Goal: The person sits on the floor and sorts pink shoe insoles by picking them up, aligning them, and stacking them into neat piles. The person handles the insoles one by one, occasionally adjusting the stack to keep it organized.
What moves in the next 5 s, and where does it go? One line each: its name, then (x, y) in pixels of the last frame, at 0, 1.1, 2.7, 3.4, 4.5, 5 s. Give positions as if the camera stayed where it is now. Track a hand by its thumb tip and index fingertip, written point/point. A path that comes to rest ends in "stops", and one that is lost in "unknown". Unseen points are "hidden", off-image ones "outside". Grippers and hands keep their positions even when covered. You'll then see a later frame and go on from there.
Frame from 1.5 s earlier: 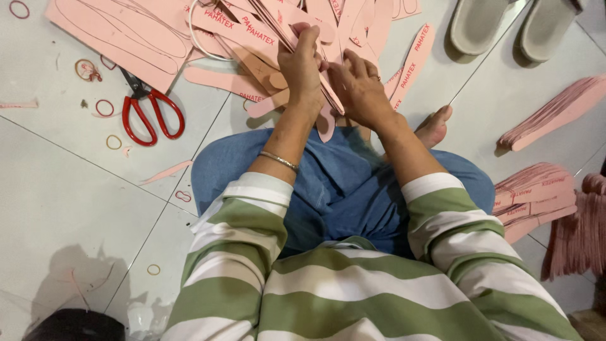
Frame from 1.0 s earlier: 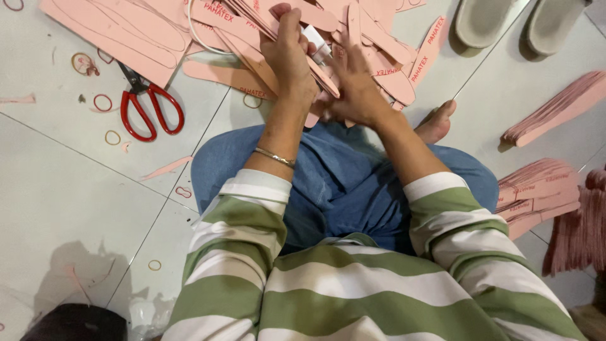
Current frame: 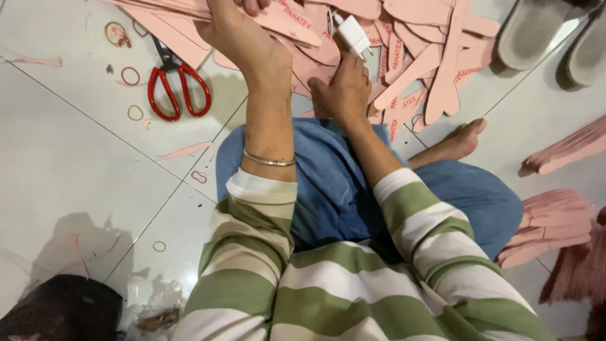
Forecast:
stack of pink insoles: (232, 13) (231, 14) hidden (374, 40) (341, 32) (350, 43)
white charger with cable: (353, 35) (396, 27) hidden hidden (403, 35) (403, 35)
pink insole: hidden (441, 25) (459, 26) (420, 50) (503, 15) (458, 19)
right hand: (312, 81)/(344, 52) (452, 62)/(471, 56) (448, 48)/(456, 44) (443, 41)/(471, 9) (530, 36)/(530, 15) (493, 37)/(494, 19)

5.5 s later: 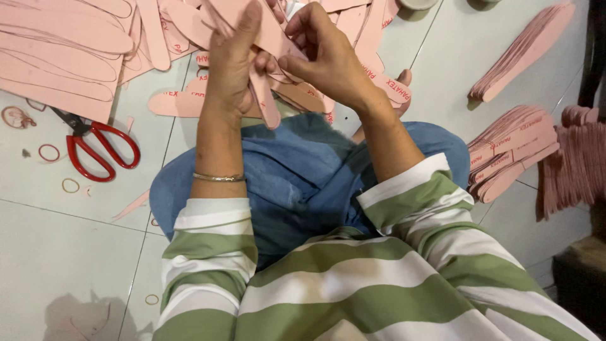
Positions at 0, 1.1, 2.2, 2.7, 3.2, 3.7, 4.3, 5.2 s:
stack of pink insoles: (248, 52) (215, 45) (282, 31) (285, 28) (285, 25) (234, 41) (304, 31) (295, 32)
pink insole: hidden (278, 24) (344, 1) (309, 13) hidden hidden hidden hidden
pink insole: hidden hidden hidden hidden hidden (307, 27) (317, 21) (334, 9)
left hand: (246, 6)/(262, 14) outside/(193, 17) outside outside outside/(281, 6) outside/(207, 23) (297, 33)/outside (328, 24)/(312, 21)
right hand: (287, 59)/(293, 31) (318, 49)/(321, 24) (338, 30)/(332, 4) (310, 39)/outside (291, 68)/(293, 16) (317, 42)/(331, 15) (327, 34)/(326, 23) outside

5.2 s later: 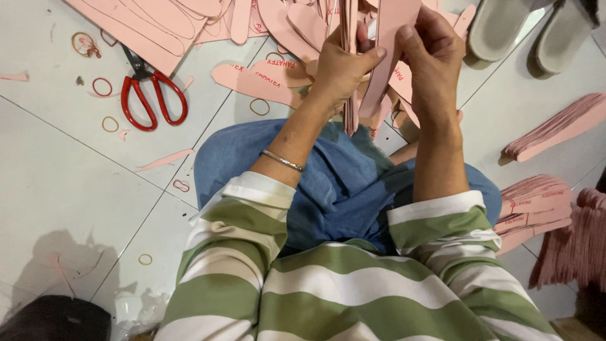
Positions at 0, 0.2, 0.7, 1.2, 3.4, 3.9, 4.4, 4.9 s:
stack of pink insoles: (349, 47) (349, 48) (308, 42) (298, 41) hidden (371, 41) (365, 48) (347, 45)
pink insole: (390, 38) (390, 38) (443, 37) hidden hidden hidden hidden hidden
pink insole: hidden hidden hidden hidden (372, 62) (407, 59) (400, 58) (375, 48)
left hand: (383, 49)/(369, 43) (382, 50)/(367, 43) (320, 2)/(307, 21) outside/(282, 13) unknown
right hand: (406, 28)/(405, 6) (403, 26)/(402, 3) (447, 28)/(461, 4) (358, 61)/(355, 50) (353, 67)/(353, 58) (472, 8)/(463, 4) (444, 16)/outside (379, 55)/(384, 13)

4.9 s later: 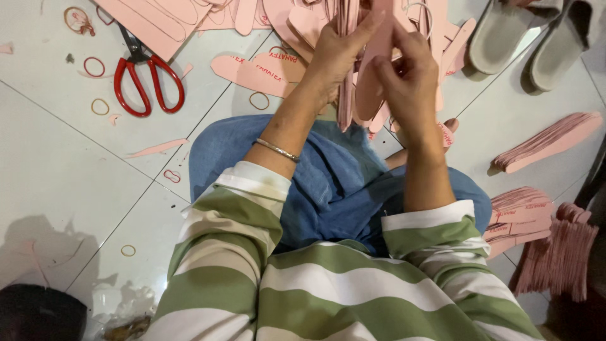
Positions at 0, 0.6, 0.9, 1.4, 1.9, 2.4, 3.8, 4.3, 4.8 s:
stack of pink insoles: (347, 47) (346, 69) (350, 56) (358, 46) (362, 31) (391, 79) hidden (281, 9) (308, 24)
pink insole: (375, 52) (417, 75) (366, 62) (389, 32) hidden hidden hidden hidden hidden
left hand: (376, 19)/(380, 28) (351, 7)/(373, 28) (374, 26)/(388, 36) (380, 25)/(388, 23) (385, 13)/(384, 27) (409, 91)/(416, 85) unknown
right hand: (378, 59)/(386, 18) (413, 47)/(418, 42) (385, 64)/(373, 53) (379, 51)/(393, 35) (356, 72)/(364, 56) (474, 40)/outside (306, 96)/(306, 52) (302, 77)/(310, 65) (460, 40)/(458, 32)

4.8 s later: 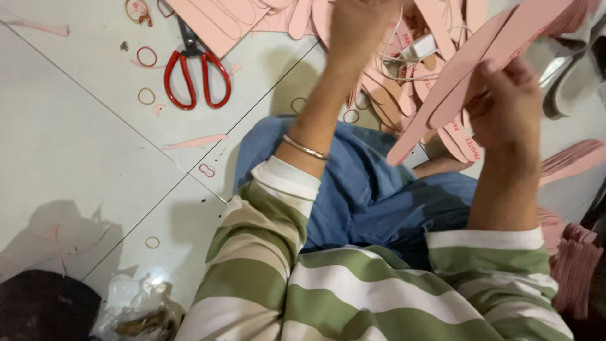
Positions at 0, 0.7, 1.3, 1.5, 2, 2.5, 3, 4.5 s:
stack of pink insoles: (339, 34) (364, 52) (366, 56) (369, 57) (366, 52) (360, 49) (364, 55) (377, 69)
pink insole: (450, 81) (404, 55) (401, 59) (403, 60) (395, 60) (398, 55) (390, 62) hidden
pink insole: (497, 52) (473, 61) (420, 53) (425, 55) (418, 57) (440, 59) (412, 59) (441, 72)
left hand: (421, 5)/(413, 4) (394, 43)/(391, 41) (390, 26)/(397, 32) (398, 25)/(396, 37) (401, 33)/(397, 40) (394, 29)/(389, 34) (392, 30)/(387, 38) (402, 26)/(414, 31)
right hand: (484, 62)/(483, 54) (492, 64)/(464, 52) (410, 86)/(412, 72) (417, 80)/(418, 65) (413, 82)/(412, 71) (433, 81)/(439, 77) (413, 87)/(420, 67) (445, 70)/(438, 43)

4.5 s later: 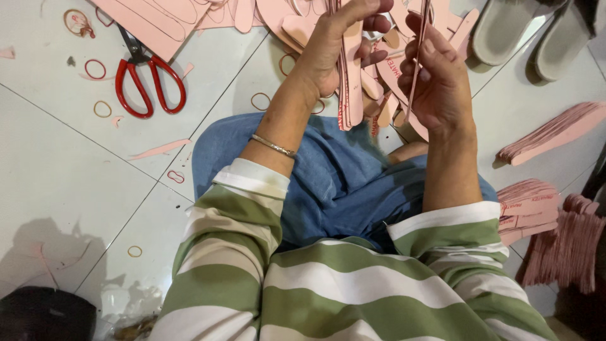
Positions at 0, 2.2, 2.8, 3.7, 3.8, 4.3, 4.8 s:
stack of pink insoles: (349, 52) (301, 46) (318, 24) (321, 32) (317, 27) (311, 33) (336, 43)
small bunch of pink insoles: hidden (391, 44) (370, 32) (369, 35) (371, 36) (406, 41) (387, 29)
left hand: (368, 4)/(385, 7) outside/(303, 4) outside/(341, 1) outside/(339, 5) outside/(326, 1) outside (356, 11)/(351, 19)
right hand: (422, 45)/(414, 17) (398, 58)/(389, 40) (418, 30)/(411, 9) (362, 65)/(380, 41) (371, 60)/(379, 48) (418, 42)/(411, 29) (398, 37)/(398, 32)

